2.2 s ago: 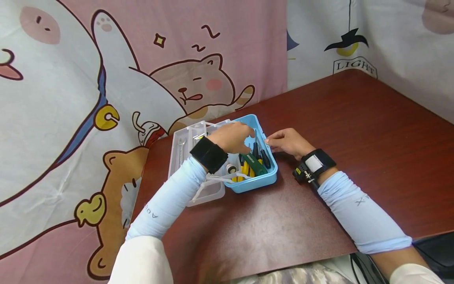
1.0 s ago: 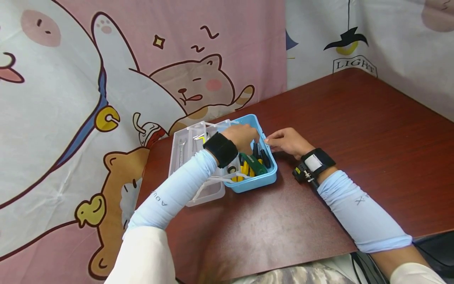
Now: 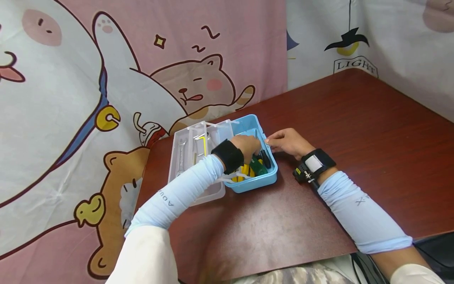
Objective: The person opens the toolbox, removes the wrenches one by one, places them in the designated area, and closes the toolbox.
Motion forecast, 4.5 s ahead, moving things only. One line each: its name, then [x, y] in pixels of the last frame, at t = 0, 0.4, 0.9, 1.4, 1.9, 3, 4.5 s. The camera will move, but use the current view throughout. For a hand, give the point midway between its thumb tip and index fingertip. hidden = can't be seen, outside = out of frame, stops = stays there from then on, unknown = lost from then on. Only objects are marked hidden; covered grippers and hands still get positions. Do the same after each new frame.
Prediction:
green-handled adjustable wrench: [253, 162] [253, 162] [255, 164] [256, 163] [256, 162] [248, 145] [239, 132]
left hand: [253, 158] [253, 161] [253, 161] [256, 162] [256, 162] [249, 149] [238, 130]

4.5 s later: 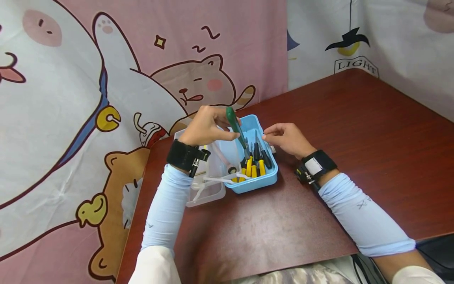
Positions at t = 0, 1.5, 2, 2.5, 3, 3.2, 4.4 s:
green-handled adjustable wrench: [239, 133] [248, 129] [248, 128] [252, 122] [260, 115] [262, 112] [273, 105]
left hand: [238, 130] [247, 122] [248, 122] [234, 118] [194, 138] [179, 146] [151, 156]
right hand: [264, 134] [251, 136] [247, 137] [250, 133] [257, 125] [258, 123] [271, 112]

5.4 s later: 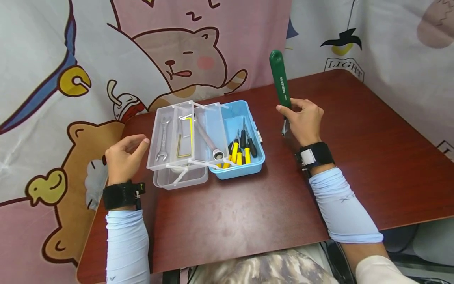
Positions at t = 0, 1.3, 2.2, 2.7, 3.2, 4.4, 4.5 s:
green-handled adjustable wrench: [284, 96] [298, 106] [313, 107] [325, 111] [328, 115] stops
right hand: [283, 101] [299, 111] [318, 113] [329, 115] [332, 117] stops

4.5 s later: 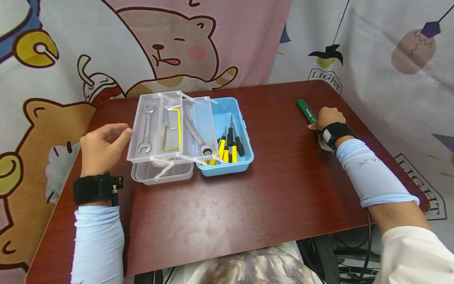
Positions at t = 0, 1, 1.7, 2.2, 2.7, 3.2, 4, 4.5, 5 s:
silver double-ended ring wrench: [194, 132] [194, 132] [194, 132] [194, 132] [194, 132] [197, 134] [198, 132] [200, 128] [197, 121]
left hand: [124, 127] [123, 125] [154, 120] [189, 130] [200, 143] [204, 144] [203, 142] [206, 133] [203, 126]
right hand: [316, 125] [318, 127] [313, 126] [298, 123] [289, 126] stops

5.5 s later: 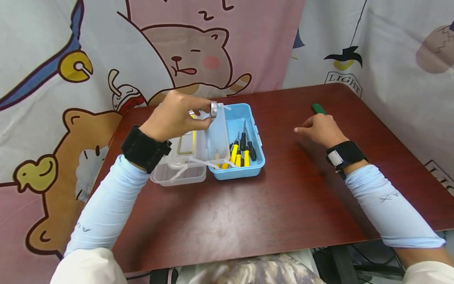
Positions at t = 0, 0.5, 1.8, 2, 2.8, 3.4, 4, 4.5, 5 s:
silver double-ended ring wrench: [208, 117] [213, 118] [222, 123] [223, 123] [226, 124] [229, 124] stops
left hand: [210, 116] [210, 111] [219, 107] [220, 108] [224, 111] stops
right hand: [300, 129] [297, 129] [288, 129] [284, 129] [269, 132] [252, 135] [240, 135] [236, 137] [234, 139]

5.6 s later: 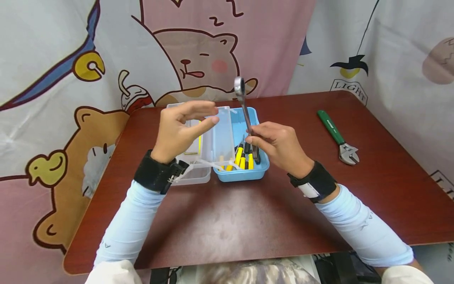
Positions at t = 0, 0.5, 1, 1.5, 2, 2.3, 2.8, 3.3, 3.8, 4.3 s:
silver double-ended ring wrench: [248, 120] [258, 114] [272, 112] [284, 116] [288, 121] [289, 124] [289, 128] [292, 134] [293, 137] [295, 138]
left hand: [213, 113] [163, 117] [147, 117] [142, 116] [142, 117] [144, 119] [147, 121] unknown
right hand: [247, 138] [259, 131] [273, 126] [285, 128] [289, 132] [289, 134] [291, 138] [294, 145] [296, 148] [297, 148]

